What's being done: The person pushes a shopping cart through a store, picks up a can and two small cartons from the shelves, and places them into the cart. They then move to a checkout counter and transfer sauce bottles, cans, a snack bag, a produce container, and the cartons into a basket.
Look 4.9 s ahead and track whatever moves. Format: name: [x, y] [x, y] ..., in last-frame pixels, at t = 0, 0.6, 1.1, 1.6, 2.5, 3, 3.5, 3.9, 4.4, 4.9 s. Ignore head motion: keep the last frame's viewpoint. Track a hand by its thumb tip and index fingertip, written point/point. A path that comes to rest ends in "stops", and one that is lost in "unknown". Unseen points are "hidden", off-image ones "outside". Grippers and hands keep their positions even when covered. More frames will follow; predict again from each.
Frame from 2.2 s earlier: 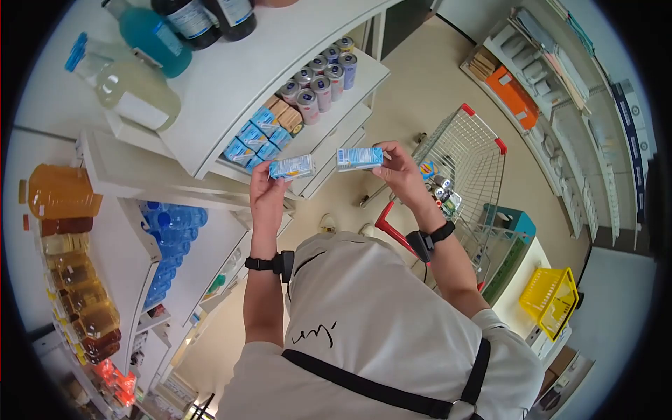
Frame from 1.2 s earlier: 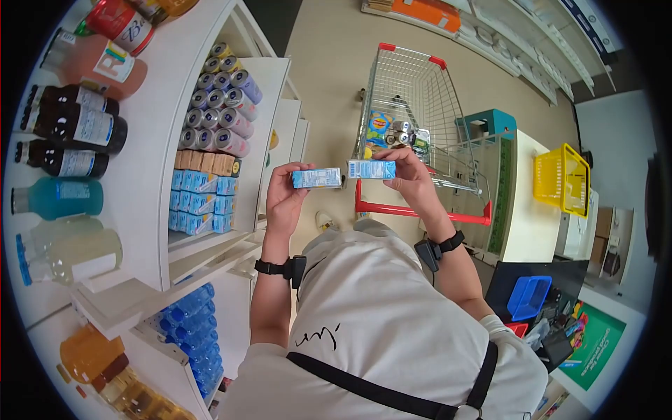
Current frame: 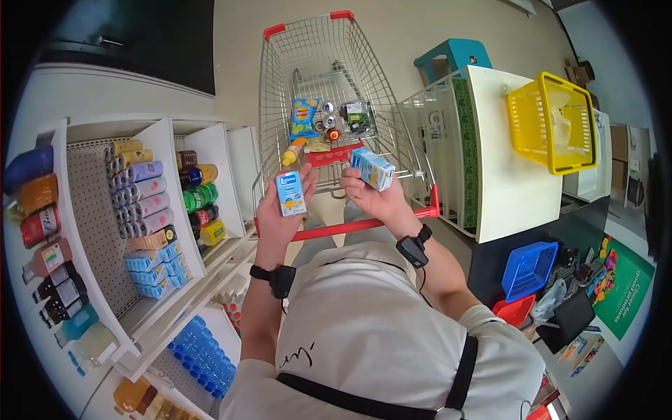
wire shopping cart with red handle: [328, 121] [328, 121] [328, 121] [328, 121] [327, 114] [335, 152] [352, 195] [364, 227] [371, 243] [375, 247]
small blue drink carton: [290, 193] [328, 182] hidden hidden [386, 207] stops
small blue drink carton: [372, 168] [345, 183] [356, 149] [350, 112] [401, 209] stops
left hand: [269, 178]/[289, 167] [319, 143]/[334, 141] [342, 110]/[348, 117] [340, 76]/[339, 90] [292, 231]/[291, 232] [299, 226]/[288, 229] [305, 279]/[295, 281] [322, 318]/[316, 319] [342, 336]/[336, 335] [345, 339]/[339, 337]
right hand: [371, 160]/[358, 160] [356, 137]/[347, 142] [350, 111]/[352, 113] [339, 84]/[352, 84] [388, 207]/[391, 209] [399, 222]/[404, 220] [402, 281]/[406, 282] [408, 317]/[410, 319] [420, 331]/[422, 332] [420, 339]/[423, 341]

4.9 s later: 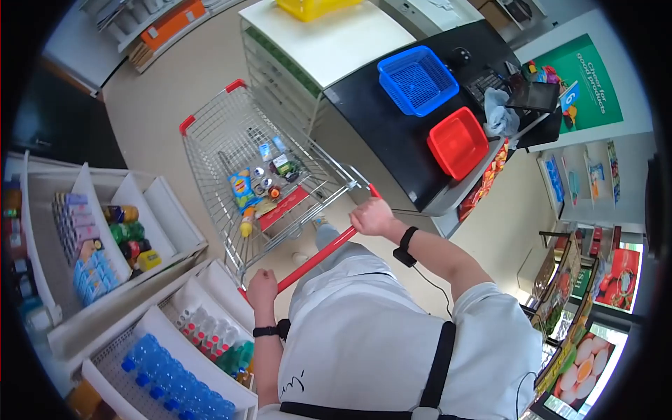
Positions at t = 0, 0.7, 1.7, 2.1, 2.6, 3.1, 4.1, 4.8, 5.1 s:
orange sauce bottle with yellow cap: [248, 222] [248, 222] [247, 214] [248, 214] [243, 207] [235, 197] [432, 47] [432, 61] [431, 61]
red sauce bottle with orange cap: [273, 192] [273, 192] [267, 186] [270, 176] [286, 175] [315, 183] [462, 68] [449, 69] [442, 77]
left hand: [270, 272]/[268, 278] [263, 227]/[261, 232] [250, 222]/[247, 222] [249, 220]/[247, 221] [251, 218]/[247, 217] [237, 201]/[222, 192] [448, 43]/[440, 26] [449, 59]/[448, 41] [435, 62]/[433, 42]
right hand: [352, 216]/[362, 221] [278, 188]/[280, 185] [272, 190]/[271, 183] [275, 184]/[277, 173] [286, 183]/[293, 173] [315, 187]/[320, 180] [468, 68]/[471, 67] [457, 70]/[459, 68] [455, 84]/[461, 76]

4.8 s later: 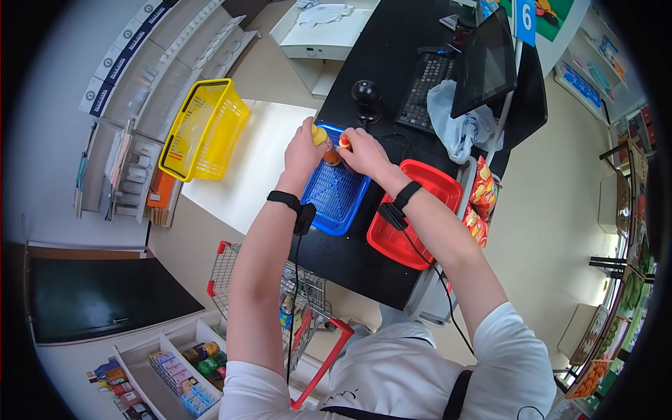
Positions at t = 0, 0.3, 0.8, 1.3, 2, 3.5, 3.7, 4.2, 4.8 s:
lavender drink can: [275, 302] [275, 302] [275, 302] [275, 302] [275, 302] [276, 301] [273, 308] [260, 328] [246, 255]
yellow drink can: [286, 306] [286, 306] [286, 306] [286, 306] [286, 306] [287, 308] [280, 311] [265, 319] [333, 217]
left hand: [326, 143]/[311, 121] [310, 171]/[292, 149] [289, 328]/[286, 322] [278, 354]/[279, 351] [286, 330]/[288, 328] [276, 302]/[270, 301] [272, 309]/[269, 310] [255, 336]/[251, 332] [244, 268]/[230, 259]
right hand: [342, 151]/[348, 139] [356, 166]/[362, 141] [314, 283]/[308, 270] [285, 341]/[284, 332] [292, 325]/[291, 315] [282, 315]/[292, 306] [277, 319]/[286, 307] [266, 328]/[273, 312] [332, 236]/[343, 210]

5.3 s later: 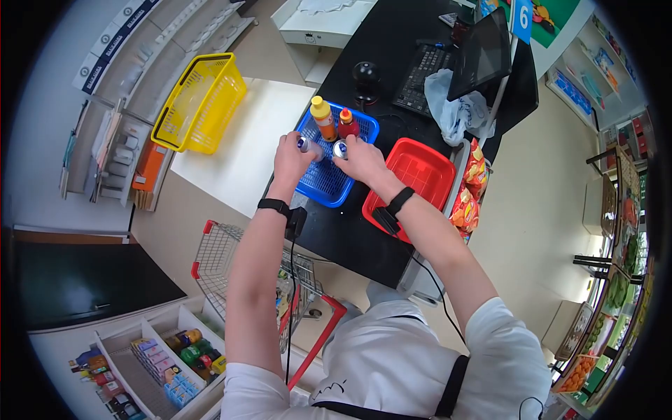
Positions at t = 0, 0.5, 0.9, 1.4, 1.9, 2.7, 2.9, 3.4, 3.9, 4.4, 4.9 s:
lavender drink can: [309, 148] [319, 138] [315, 145] stops
pale yellow sauce pouch: [280, 307] [280, 307] [280, 307] [280, 307] [280, 307] [280, 307] [280, 307] [280, 307] [281, 305] [255, 307] [232, 276]
left hand: [311, 151]/[297, 136] [315, 148]/[305, 130] [303, 232]/[292, 214] [254, 319]/[253, 315] [273, 317]/[276, 316] [281, 314]/[282, 315] [281, 313]/[283, 314] [283, 314]/[285, 315] [281, 311]/[285, 312] [245, 308]/[255, 311] [212, 281]/[222, 275]
right hand: [338, 159]/[351, 145] [339, 161]/[351, 146] [311, 230]/[309, 215] [274, 297]/[273, 287] [272, 308]/[275, 303] [277, 297]/[274, 288] [272, 298]/[268, 289] [286, 299]/[292, 297] [282, 300]/[284, 302] [261, 303]/[262, 301] [244, 281]/[234, 274]

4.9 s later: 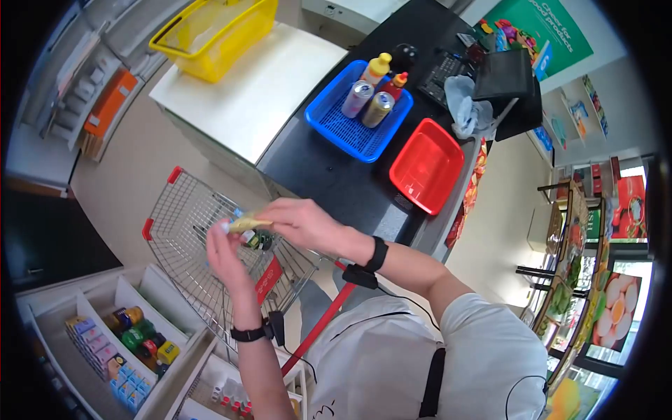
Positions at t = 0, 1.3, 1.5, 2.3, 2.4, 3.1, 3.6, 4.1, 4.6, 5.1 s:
pale yellow sauce pouch: [248, 223] [369, 123] stops
blue Lay's chip bag: [223, 268] [223, 268] [223, 268] [223, 268] [223, 268] [226, 269] [219, 267] [220, 230] [300, 130] [276, 98]
small jar with dark lid: [238, 267] [238, 267] [238, 267] [238, 267] [238, 267] [241, 265] [261, 252] [304, 225] [384, 195] [350, 110]
left hand: [213, 229]/[227, 223] [266, 207]/[267, 204] [258, 247]/[261, 245] [240, 281]/[245, 282] [235, 278]/[242, 280] [230, 277]/[236, 276] [221, 275]/[224, 271] [211, 253]/[210, 242] [293, 144]/[285, 136] [269, 101]/[261, 104]
right hand: [273, 228]/[259, 217] [347, 173]/[343, 157] [290, 238]/[280, 226] [253, 273]/[251, 269] [248, 272]/[244, 266] [246, 274]/[243, 265] [247, 265]/[248, 261] [306, 237]/[301, 216] [386, 208]/[382, 183] [350, 122]/[347, 102]

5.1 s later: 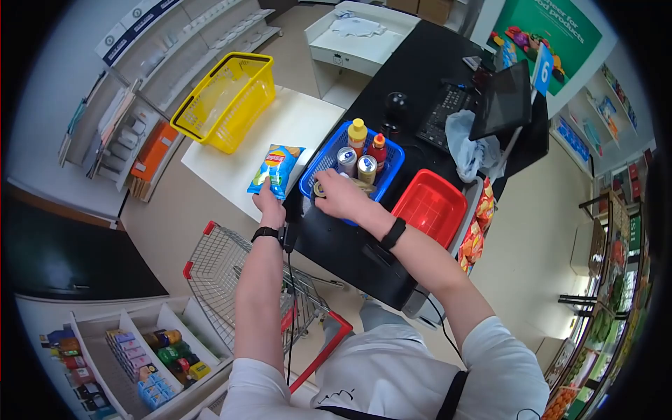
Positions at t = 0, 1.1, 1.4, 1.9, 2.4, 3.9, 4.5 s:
blue Lay's chip bag: [275, 171] [319, 185] stops
small jar with dark lid: [319, 188] [319, 144] hidden hidden hidden [340, 153] [340, 153]
clear plastic produce container: [278, 283] [278, 283] [278, 283] [278, 283] [278, 283] [224, 238] [271, 168]
left hand: [266, 176]/[263, 178] [312, 218]/[310, 216] [310, 244]/[306, 239] [280, 279]/[278, 275] [266, 312]/[269, 314] [221, 256]/[214, 246] [262, 183]/[250, 182]
right hand: [321, 199]/[319, 179] [320, 149]/[321, 135] [324, 150]/[326, 149] [264, 183]/[258, 175] [280, 304]/[282, 298] [237, 258]/[245, 247] [270, 189]/[278, 186]

